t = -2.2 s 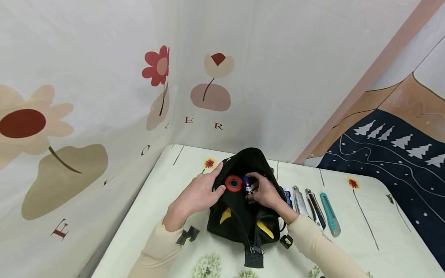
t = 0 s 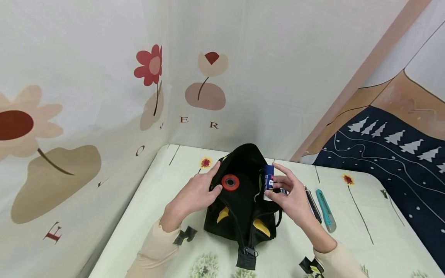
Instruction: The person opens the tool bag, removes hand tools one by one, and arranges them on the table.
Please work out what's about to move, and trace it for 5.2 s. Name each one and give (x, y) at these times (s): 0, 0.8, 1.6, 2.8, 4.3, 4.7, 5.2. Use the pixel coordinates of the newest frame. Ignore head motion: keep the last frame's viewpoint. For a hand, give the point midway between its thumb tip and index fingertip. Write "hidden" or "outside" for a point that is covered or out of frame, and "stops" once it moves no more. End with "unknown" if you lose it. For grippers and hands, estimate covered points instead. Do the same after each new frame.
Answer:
blue glue stick: (268, 181) (299, 183) (325, 185) (338, 194) (333, 202) stops
right hand: (264, 179) (295, 182) (320, 184) (334, 194) (331, 202) (332, 202) (336, 198)

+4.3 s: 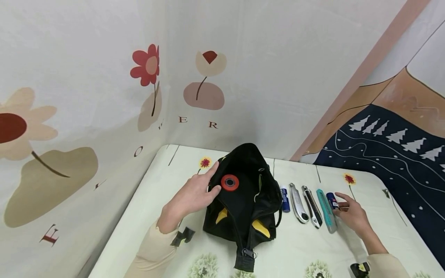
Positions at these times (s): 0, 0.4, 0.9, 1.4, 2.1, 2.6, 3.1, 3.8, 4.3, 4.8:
right hand: (332, 202) (333, 202) (336, 198) (326, 185) (294, 174) (263, 169) (239, 162) (227, 172) (225, 177) (222, 182)

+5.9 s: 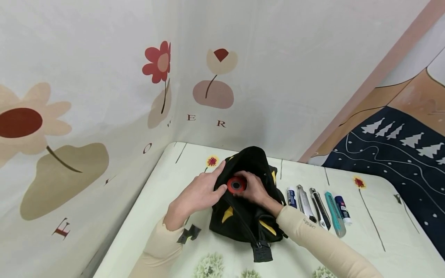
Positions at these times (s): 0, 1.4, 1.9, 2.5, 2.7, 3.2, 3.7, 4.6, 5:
red tape roll: (236, 185) (249, 180) (256, 180) (286, 179) (299, 180) (330, 183) (347, 188) (360, 204) (360, 209)
right hand: (229, 184) (241, 180) (249, 180) (281, 178) (294, 179) (325, 180) (343, 186) (360, 202) (359, 207)

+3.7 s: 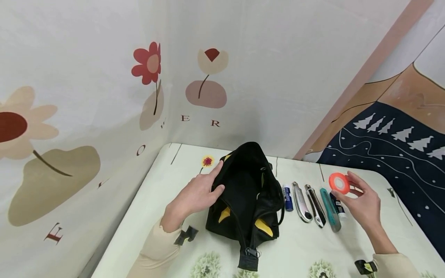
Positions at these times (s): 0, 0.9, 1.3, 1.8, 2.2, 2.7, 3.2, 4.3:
red tape roll: (339, 183) (354, 199) (354, 204) stops
right hand: (337, 182) (354, 197) (354, 203) (352, 204) (351, 205) (353, 191) (317, 183) (274, 188)

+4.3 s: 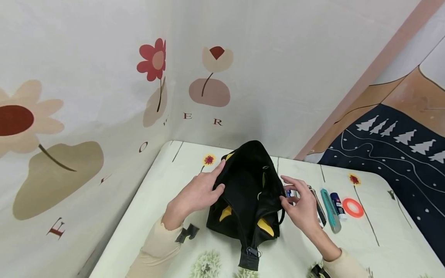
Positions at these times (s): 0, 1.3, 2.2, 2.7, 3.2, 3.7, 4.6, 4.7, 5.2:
light green scissors: hidden (262, 191) (262, 191) hidden hidden hidden (249, 191) stops
right hand: (276, 188) (285, 164) (241, 175) (237, 187) (240, 190) (236, 192) stops

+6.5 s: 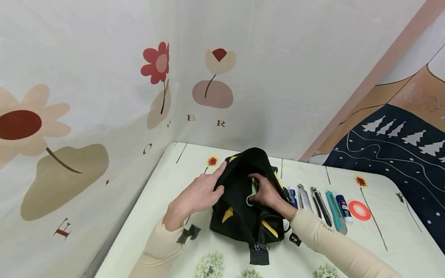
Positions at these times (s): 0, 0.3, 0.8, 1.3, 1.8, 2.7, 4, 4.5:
light green scissors: (253, 192) (252, 192) (252, 185) (254, 185) (267, 182) (328, 186) hidden (375, 216)
right hand: (243, 188) (241, 187) (241, 182) (245, 180) (259, 178) (319, 180) unknown

